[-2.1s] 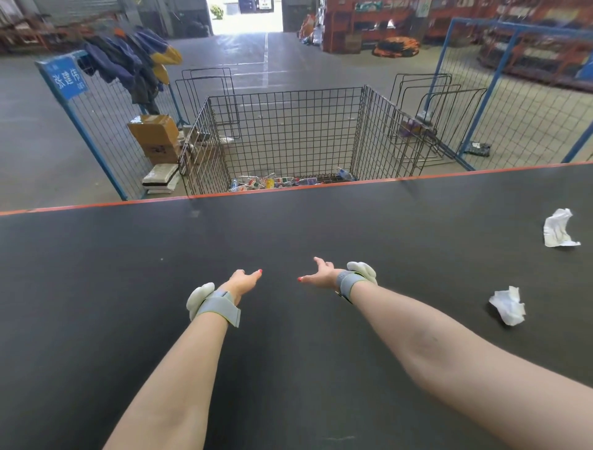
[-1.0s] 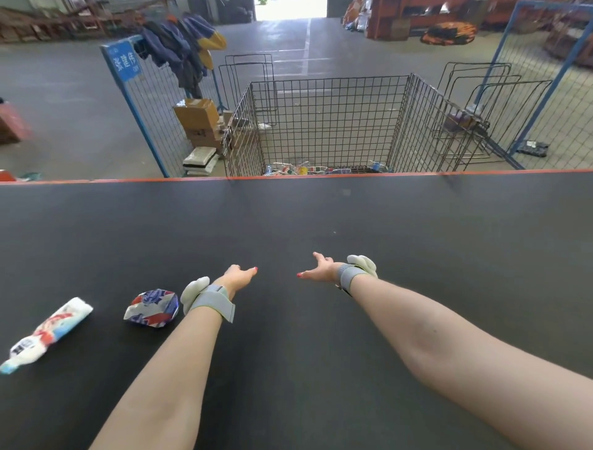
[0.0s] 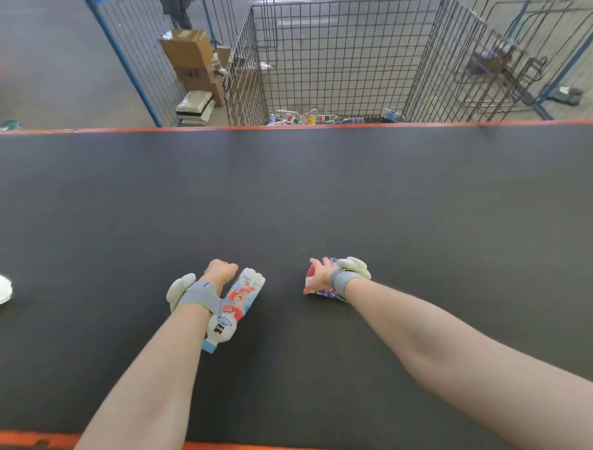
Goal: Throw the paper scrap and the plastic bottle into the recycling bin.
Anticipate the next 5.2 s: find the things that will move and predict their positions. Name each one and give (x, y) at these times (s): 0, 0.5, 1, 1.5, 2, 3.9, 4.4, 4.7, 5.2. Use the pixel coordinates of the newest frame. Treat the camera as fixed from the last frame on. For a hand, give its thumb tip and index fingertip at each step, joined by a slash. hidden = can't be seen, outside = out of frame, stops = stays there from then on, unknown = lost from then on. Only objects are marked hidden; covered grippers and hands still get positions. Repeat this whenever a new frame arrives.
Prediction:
white plastic bottle with light blue cap: (234, 307) (322, 312) (339, 217) (333, 97) hidden hidden hidden hidden hidden
left hand: (235, 268)/(229, 271) (269, 259)/(265, 259) (285, 219)/(281, 221) (294, 175)/(291, 178) (288, 221)/(280, 223) (321, 116)/(312, 132) (318, 171)/(300, 184) (314, 213)/(291, 221) (320, 230)/(297, 235)
right hand: (305, 291)/(311, 263) (337, 319)/(310, 300) (325, 206)/(341, 217) (312, 107)/(324, 122) (326, 209)/(343, 211) (346, 123)/(365, 118) (349, 174)/(367, 167) (351, 224)/(369, 215) (358, 244)/(376, 230)

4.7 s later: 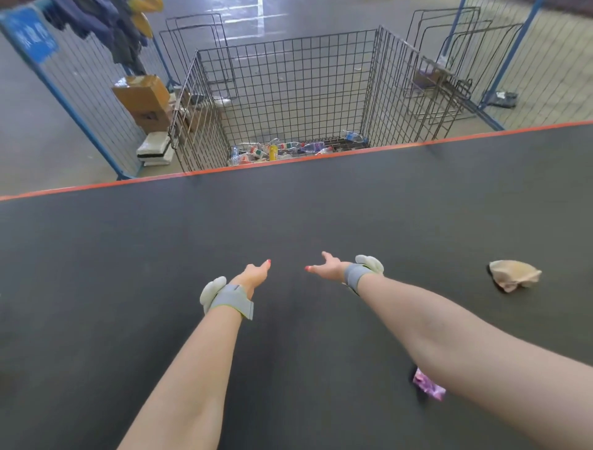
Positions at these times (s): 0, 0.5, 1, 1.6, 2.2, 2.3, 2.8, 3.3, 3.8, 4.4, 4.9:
slim clear bottle with blue label: hidden hidden hidden outside outside outside outside (137, 355) (236, 133) hidden hidden
left hand: (269, 260)/(248, 269) (275, 279)/(254, 285) (248, 302)/(229, 305) (222, 343)/(206, 327) (217, 327)/(208, 318) (209, 325)/(199, 315) (191, 335)/(174, 323) (238, 339)/(225, 324) (260, 164)/(265, 178) (267, 176)/(257, 189) (268, 238)/(250, 245)
right hand: (307, 267)/(326, 253) (314, 290)/(334, 270) (290, 309)/(309, 283) (272, 358)/(267, 307) (296, 329)/(279, 294) (287, 345)/(268, 308) (289, 326)/(292, 316) (286, 297)/(290, 290) (304, 199)/(313, 194) (291, 193)/(300, 186) (299, 252)/(313, 238)

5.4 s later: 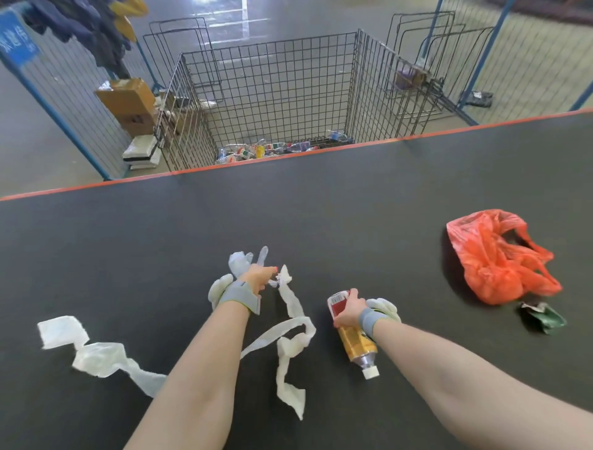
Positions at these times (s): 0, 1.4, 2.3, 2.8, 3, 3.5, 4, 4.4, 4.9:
wide clear bottle with dark blue label: hidden hidden (75, 428) (75, 428) (75, 428) (226, 348) (253, 190) (256, 133) (256, 133)
left hand: (276, 268)/(262, 266) (250, 203)/(244, 209) (246, 310)/(240, 301) (226, 318)/(212, 307) (212, 330)/(192, 314) (257, 347)/(235, 326) (254, 176)/(253, 194) (253, 155)/(241, 166) (256, 201)/(248, 215)
right hand: (334, 323)/(356, 292) (271, 179)/(291, 180) (312, 340)/(308, 297) (278, 329)/(278, 309) (293, 322)/(299, 316) (292, 290)/(296, 277) (308, 193)/(319, 195) (285, 163)/(297, 162) (284, 197)/(298, 192)

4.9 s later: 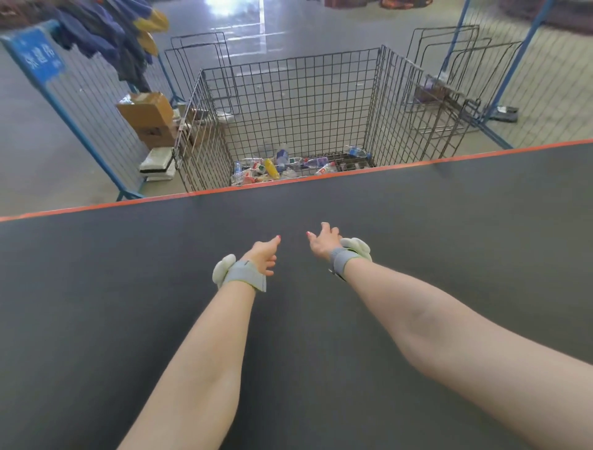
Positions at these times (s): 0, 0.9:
left hand: (281, 237)/(270, 250) (297, 332)/(283, 335)
right hand: (311, 232)/(325, 226) (355, 402)/(360, 360)

